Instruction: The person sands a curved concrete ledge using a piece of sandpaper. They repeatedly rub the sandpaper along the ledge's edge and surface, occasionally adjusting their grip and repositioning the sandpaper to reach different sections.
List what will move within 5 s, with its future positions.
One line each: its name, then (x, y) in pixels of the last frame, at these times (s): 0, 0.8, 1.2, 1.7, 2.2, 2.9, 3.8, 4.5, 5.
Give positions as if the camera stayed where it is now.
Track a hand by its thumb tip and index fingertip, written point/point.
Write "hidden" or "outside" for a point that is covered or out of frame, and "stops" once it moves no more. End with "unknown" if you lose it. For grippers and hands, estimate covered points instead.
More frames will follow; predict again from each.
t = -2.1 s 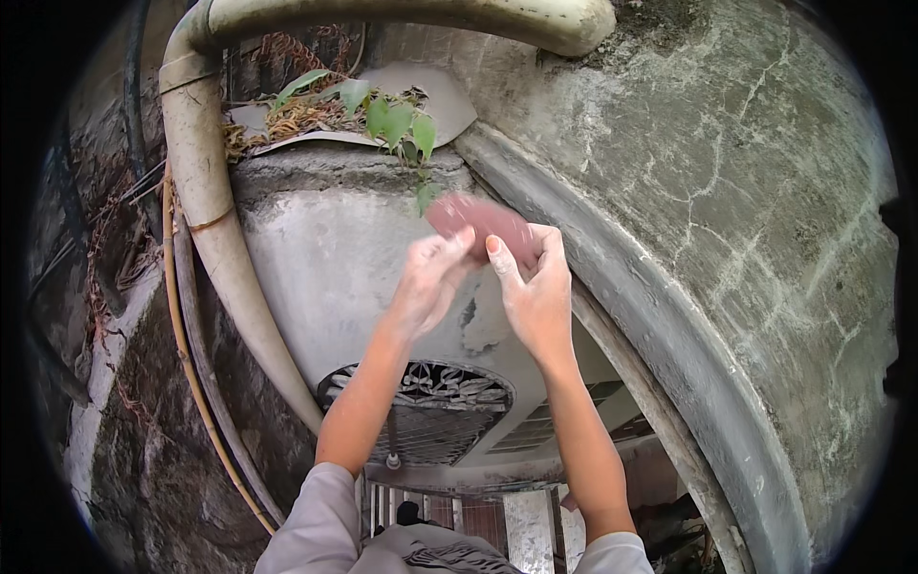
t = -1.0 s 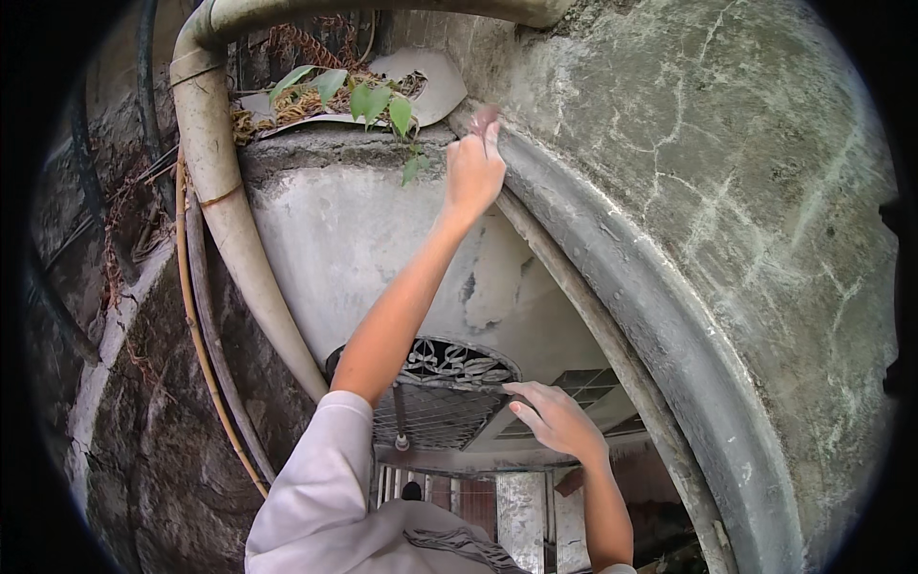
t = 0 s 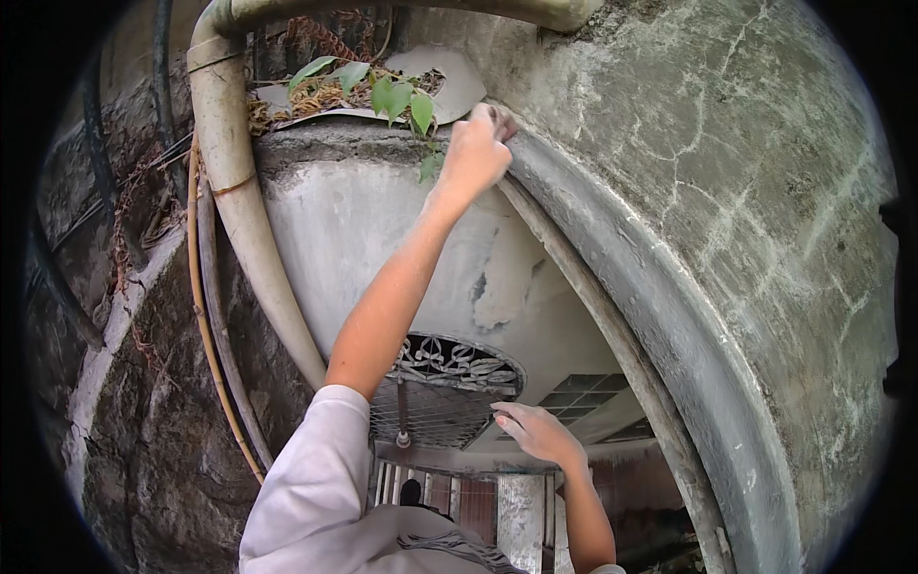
reddish-brown sandpaper piece: (501, 125) (453, 234) (512, 140) (506, 163) (500, 156) (497, 167) (492, 142) (527, 180) (443, 165)
left hand: (498, 128)/(499, 116) (447, 241)/(474, 221) (515, 170)/(514, 139) (501, 176)/(490, 148) (508, 185)/(504, 149) (516, 178)/(504, 154) (508, 138)/(498, 123) (549, 199)/(536, 161) (420, 158)/(449, 142)
right hand: (499, 419)/(497, 405) (476, 246)/(494, 224) (607, 472)/(612, 452) (724, 542)/(786, 545) (717, 569)/outside (728, 560)/outside (730, 561)/outside (726, 560)/outside (729, 554)/(766, 561)

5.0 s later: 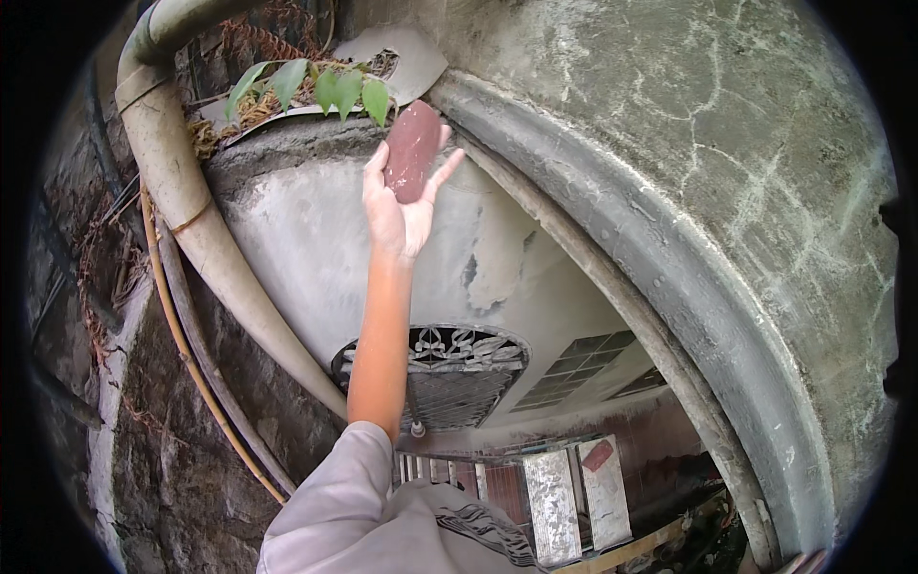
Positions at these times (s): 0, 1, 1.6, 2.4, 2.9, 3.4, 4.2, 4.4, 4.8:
reddish-brown sandpaper piece: (412, 151) (503, 348) (520, 362) (532, 363) (509, 325) (507, 324) (514, 337) (512, 339) (494, 347)
left hand: (385, 147)/(414, 124) (467, 351)/(480, 332) (496, 372)/(490, 362) (512, 356)/(500, 358) (491, 337)/(481, 342) (488, 339)/(481, 340) (492, 344)/(483, 342) (495, 352)/(485, 342) (476, 344)/(464, 340)
right hand: (765, 516)/(801, 520) (488, 375)/(533, 316) (533, 367)/(530, 349) (548, 356)/(537, 339) (528, 354)/(539, 317) (539, 347)/(537, 325) (535, 342)/(543, 340) (532, 349)/(541, 348) (516, 358)/(528, 345)

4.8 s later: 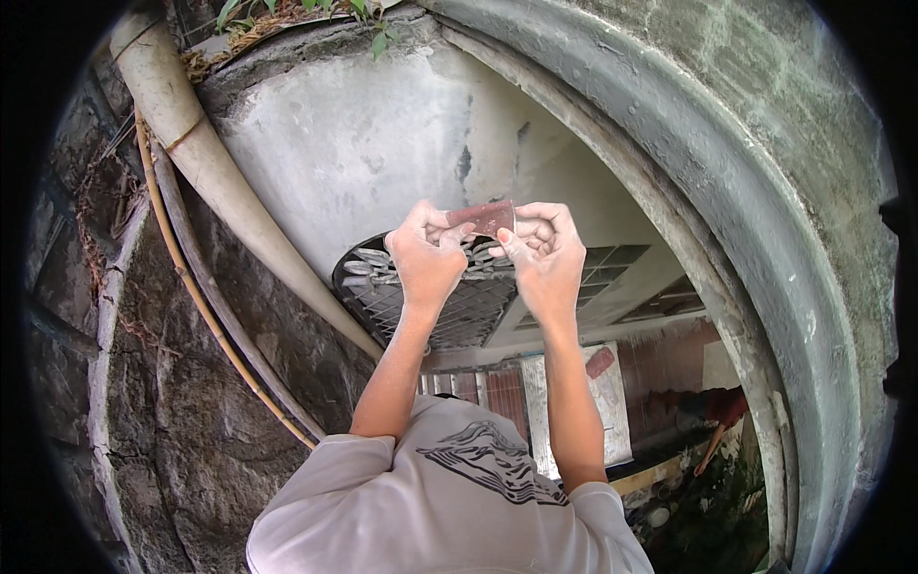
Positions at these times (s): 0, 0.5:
left hand: (464, 220)/(451, 214) (468, 215)/(470, 210)

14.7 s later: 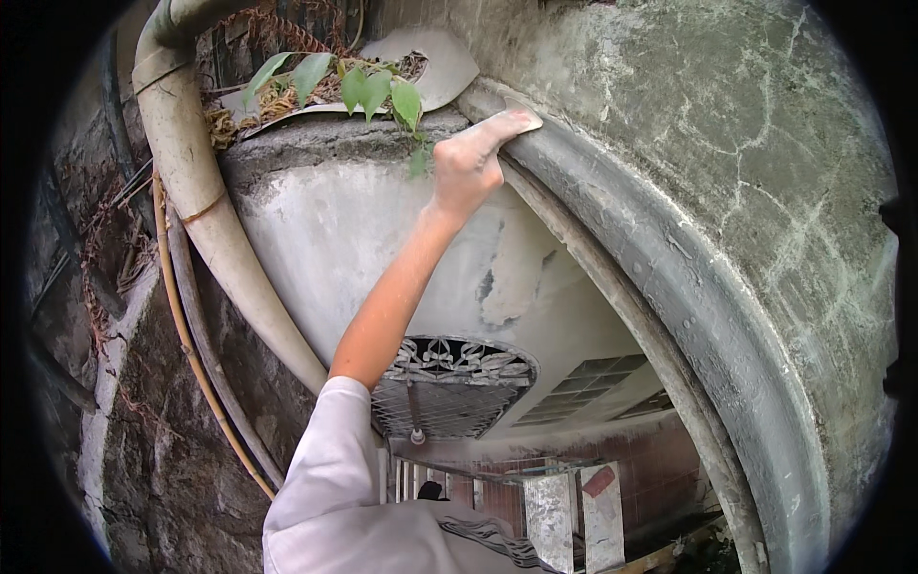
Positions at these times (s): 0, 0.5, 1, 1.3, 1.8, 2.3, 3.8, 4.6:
reddish-brown sandpaper piece: (522, 121) (525, 119) (536, 139) (514, 120) (529, 132) (509, 122) (497, 128) (479, 172)
left hand: (491, 126)/(518, 120) (507, 131)/(542, 113) (504, 153)/(538, 136) (494, 141)/(521, 120) (494, 144)/(526, 126) (485, 152)/(517, 129) (496, 130)/(491, 113) (454, 163)/(464, 144)

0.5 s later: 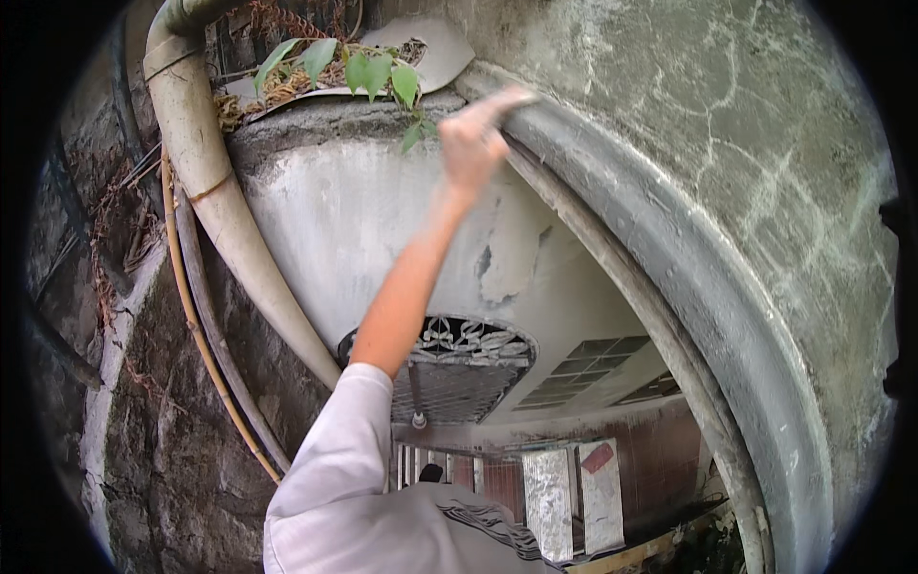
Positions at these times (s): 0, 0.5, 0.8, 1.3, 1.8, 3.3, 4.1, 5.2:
reddish-brown sandpaper piece: (518, 98) (529, 115) (508, 100) (522, 110) (503, 101) (492, 107) (475, 148) (505, 106)
left hand: (501, 108)/(533, 91) (498, 129)/(530, 113) (490, 119)/(515, 99) (489, 121)/(519, 104) (481, 130)/(510, 108) (492, 109)/(487, 94) (451, 140)/(461, 123) (397, 128)/(398, 96)

